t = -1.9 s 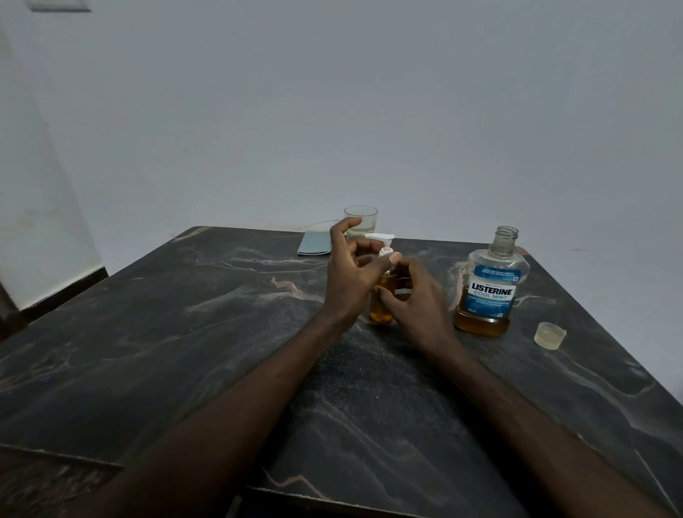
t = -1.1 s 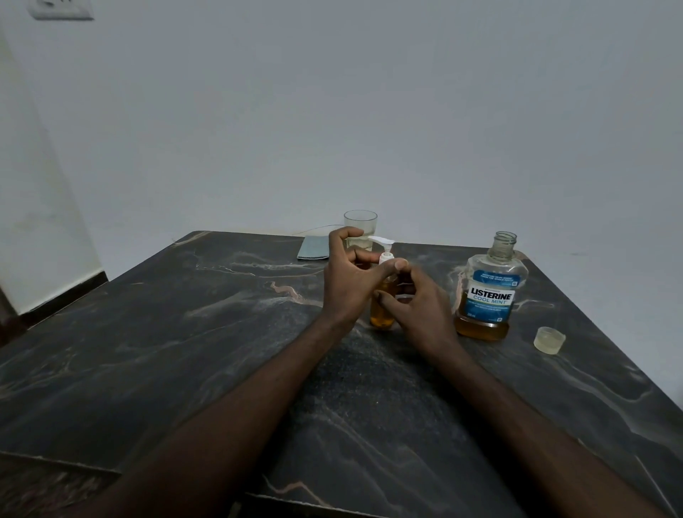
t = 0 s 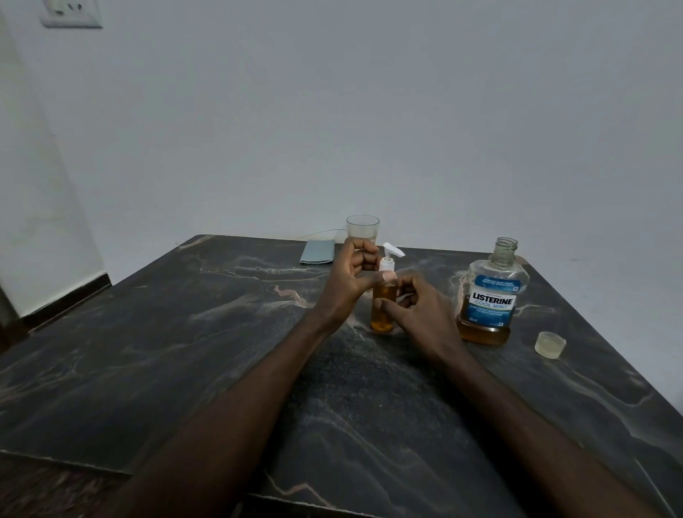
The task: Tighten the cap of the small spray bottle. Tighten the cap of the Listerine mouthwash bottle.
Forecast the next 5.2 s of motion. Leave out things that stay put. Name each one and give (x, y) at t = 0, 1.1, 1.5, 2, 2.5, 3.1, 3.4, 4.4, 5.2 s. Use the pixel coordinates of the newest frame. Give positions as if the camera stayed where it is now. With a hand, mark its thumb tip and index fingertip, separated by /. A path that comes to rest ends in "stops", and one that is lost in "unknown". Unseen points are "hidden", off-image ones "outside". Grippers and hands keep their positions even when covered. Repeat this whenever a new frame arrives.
Listerine mouthwash bottle: (492, 300) (492, 300) (492, 300) (522, 300) (528, 304) stops
translucent mouthwash cap: (550, 345) (550, 345) (552, 342) (573, 239) (553, 233) (544, 248) (542, 247) (539, 251) (537, 251)
left hand: (391, 274)/(374, 253) (403, 207)/(408, 176) (521, 313)/(472, 253) (539, 310)/(500, 260) (539, 312)/(512, 260) stops
right hand: (376, 299)/(390, 287) (600, 270)/(608, 249) (556, 348)/(533, 332) (580, 235)/(567, 228) (568, 235)/(569, 225) (546, 254)/(553, 237) (556, 249)/(547, 234) (566, 253)/(554, 222) (542, 260)/(563, 230)

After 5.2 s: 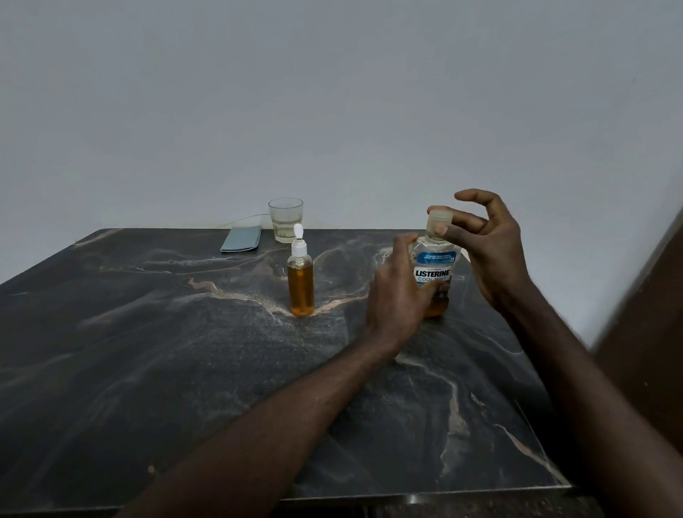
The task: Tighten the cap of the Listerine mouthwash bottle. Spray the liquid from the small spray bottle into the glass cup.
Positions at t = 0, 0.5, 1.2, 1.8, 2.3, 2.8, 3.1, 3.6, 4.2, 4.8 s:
small pump spray bottle with amber liquid: (300, 279) (300, 279) (300, 279) (300, 279) (300, 279) (300, 279) (300, 279) (298, 279) (337, 286) (340, 281)
Listerine mouthwash bottle: (432, 273) (432, 273) (432, 274) (469, 270) (481, 267) stops
translucent mouthwash cap: (439, 223) (440, 223) (495, 217) stops
left hand: (440, 278)/(411, 233) (443, 281)/(415, 235) (417, 293)/(401, 269) (460, 300)/(457, 280) (467, 300)/(456, 275) (463, 295)/(453, 273) (408, 248)/(428, 219) (227, 232)/(236, 197) (279, 260)/(268, 239) (306, 225)/(265, 209)
right hand: (439, 231)/(457, 201) (435, 232)/(450, 201) (448, 306)/(448, 276) (467, 302)/(488, 284) (491, 291)/(494, 272) (489, 293)/(496, 271) (485, 271)/(496, 259) (286, 284)/(298, 258) (333, 290)/(329, 245) (333, 280)/(343, 238)

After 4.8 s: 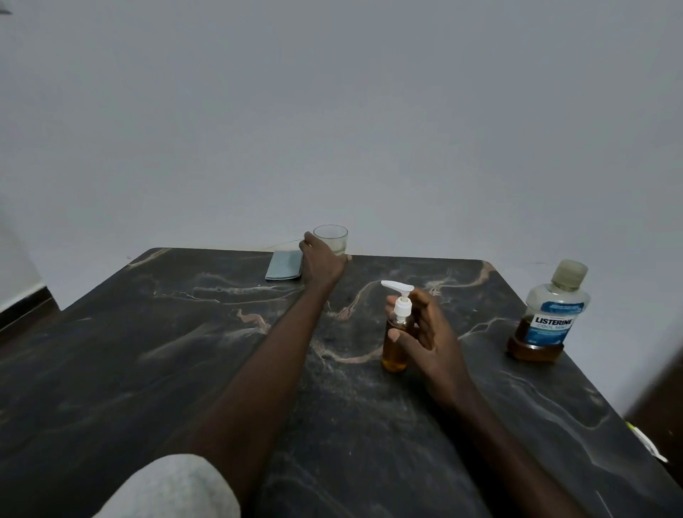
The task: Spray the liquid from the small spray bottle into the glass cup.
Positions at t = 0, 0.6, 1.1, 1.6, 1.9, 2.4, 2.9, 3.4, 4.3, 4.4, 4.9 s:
clear glass cup: (332, 242) (330, 252) (330, 313) (339, 330) (339, 334) (339, 336) stops
left hand: (352, 258)/(311, 239) (347, 262)/(310, 246) (351, 333)/(313, 295) (353, 355)/(321, 293) (353, 360)/(324, 294) (352, 360)/(324, 296) stops
right hand: (392, 336)/(404, 291) (392, 331)/(403, 290) (387, 335)/(415, 276) (390, 336)/(394, 275) (380, 340)/(375, 291) (366, 343)/(364, 304) (372, 343)/(367, 305) (369, 342)/(367, 306) (371, 340)/(368, 306) (367, 341)/(363, 302) (370, 341)/(369, 298)

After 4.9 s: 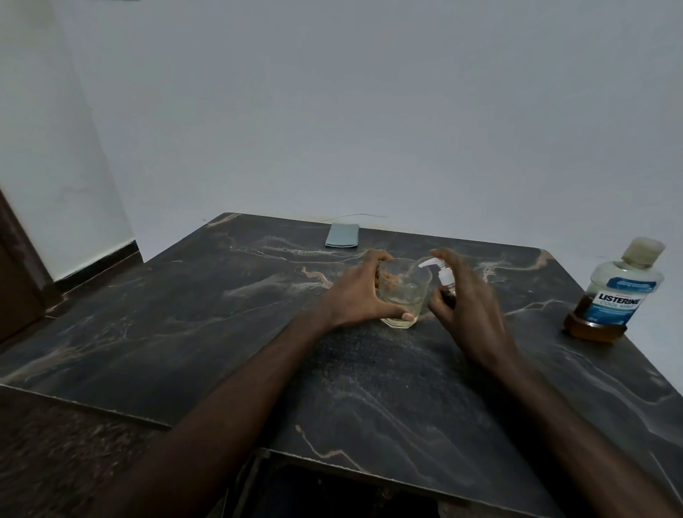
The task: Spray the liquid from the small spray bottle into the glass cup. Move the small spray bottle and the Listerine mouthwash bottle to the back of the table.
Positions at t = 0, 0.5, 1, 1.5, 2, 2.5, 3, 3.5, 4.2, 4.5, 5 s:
small pump spray bottle with amber liquid: (449, 294) (458, 293) (450, 301) (453, 300) (455, 297) (456, 294) (457, 294) (458, 293) (458, 291) (456, 264) (442, 225)
clear glass cup: (403, 293) (403, 293) (389, 280) (385, 267) (390, 233) (390, 222) stops
left hand: (410, 316)/(390, 259) (411, 317)/(391, 259) (401, 301)/(373, 253) (395, 287)/(369, 257) (397, 245)/(373, 229) (395, 234)/(374, 218) (394, 231)/(373, 217) (378, 232)/(364, 219) (379, 277)/(374, 271) (377, 269)/(371, 259) (374, 266)/(370, 270)
right hand: (430, 296)/(434, 254) (440, 283)/(452, 257) (437, 291)/(444, 262) (437, 297)/(448, 279) (439, 299)/(458, 273) (438, 302)/(455, 276) (438, 302)/(456, 272) (438, 301)/(457, 273) (443, 309)/(463, 285) (446, 281)/(464, 264) (433, 238)/(450, 230)

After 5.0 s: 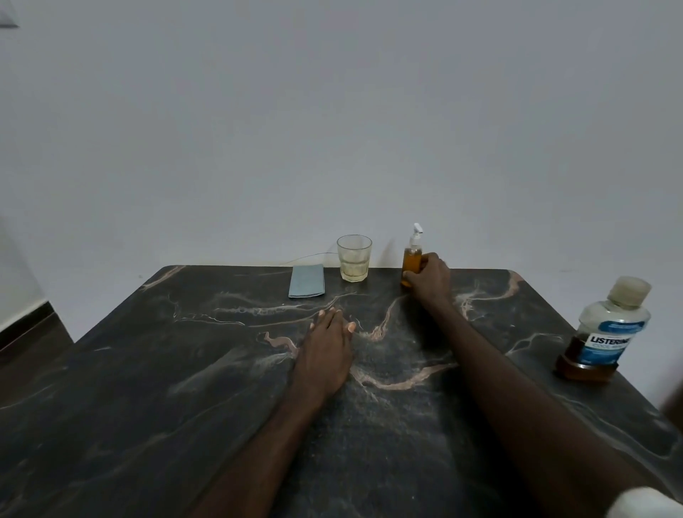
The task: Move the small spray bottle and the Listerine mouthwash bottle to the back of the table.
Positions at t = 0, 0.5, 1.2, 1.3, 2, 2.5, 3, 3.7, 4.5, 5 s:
small pump spray bottle with amber liquid: (412, 260) (401, 252) stops
Listerine mouthwash bottle: (604, 341) (604, 341) (604, 341) (604, 341) (604, 341) (604, 341) (601, 338) (573, 348) (504, 311) (474, 272)
left hand: (348, 324)/(343, 325) (349, 325)/(342, 321) (349, 326)/(343, 325) (349, 325)/(342, 320) (352, 327)/(342, 319) (467, 339)/(458, 314) (595, 401)/(569, 352) (545, 373)/(536, 356) (497, 368)/(481, 319) (465, 311)/(459, 290)
right hand: (405, 274)/(421, 263) (394, 267)/(410, 256) (393, 264)/(408, 254) (393, 264)/(409, 253) (404, 293)/(413, 280) (650, 369)/(640, 370) (642, 386)/(636, 358) (611, 377)/(599, 363) (517, 337)/(518, 335) (484, 292)/(486, 290)

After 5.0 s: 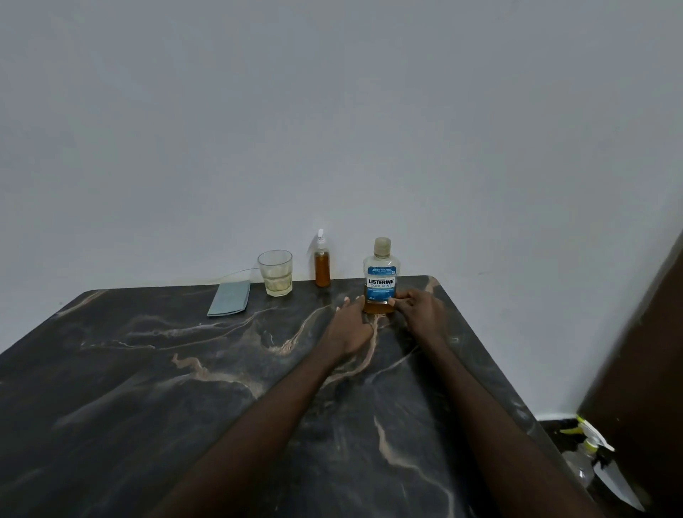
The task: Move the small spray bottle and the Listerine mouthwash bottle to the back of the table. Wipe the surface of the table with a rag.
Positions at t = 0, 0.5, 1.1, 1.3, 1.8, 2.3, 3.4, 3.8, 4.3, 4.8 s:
Listerine mouthwash bottle: (381, 282) (375, 267) (374, 260) (374, 259) (374, 257) (374, 257) (367, 258) stops
folded light blue rag: (229, 298) (229, 298) (229, 298) (229, 298) (229, 298) (229, 298) (229, 298) (229, 293) (232, 299) (239, 353)
left hand: (371, 321)/(369, 299) (376, 305)/(359, 278) (372, 298)/(358, 273) (372, 297)/(358, 271) (372, 295)/(358, 269) (371, 293)/(358, 268) (233, 302)/(224, 290) (248, 308)/(229, 290) (226, 317)/(228, 316) (232, 380)/(234, 375)
right hand: (393, 300)/(397, 298) (386, 284)/(391, 280) (383, 276)/(388, 274) (382, 275)/(388, 273) (383, 272)/(388, 271) (383, 271)/(389, 269) (330, 351)/(337, 331) (332, 381)/(339, 355) (335, 383)/(341, 362) (338, 387)/(340, 372)

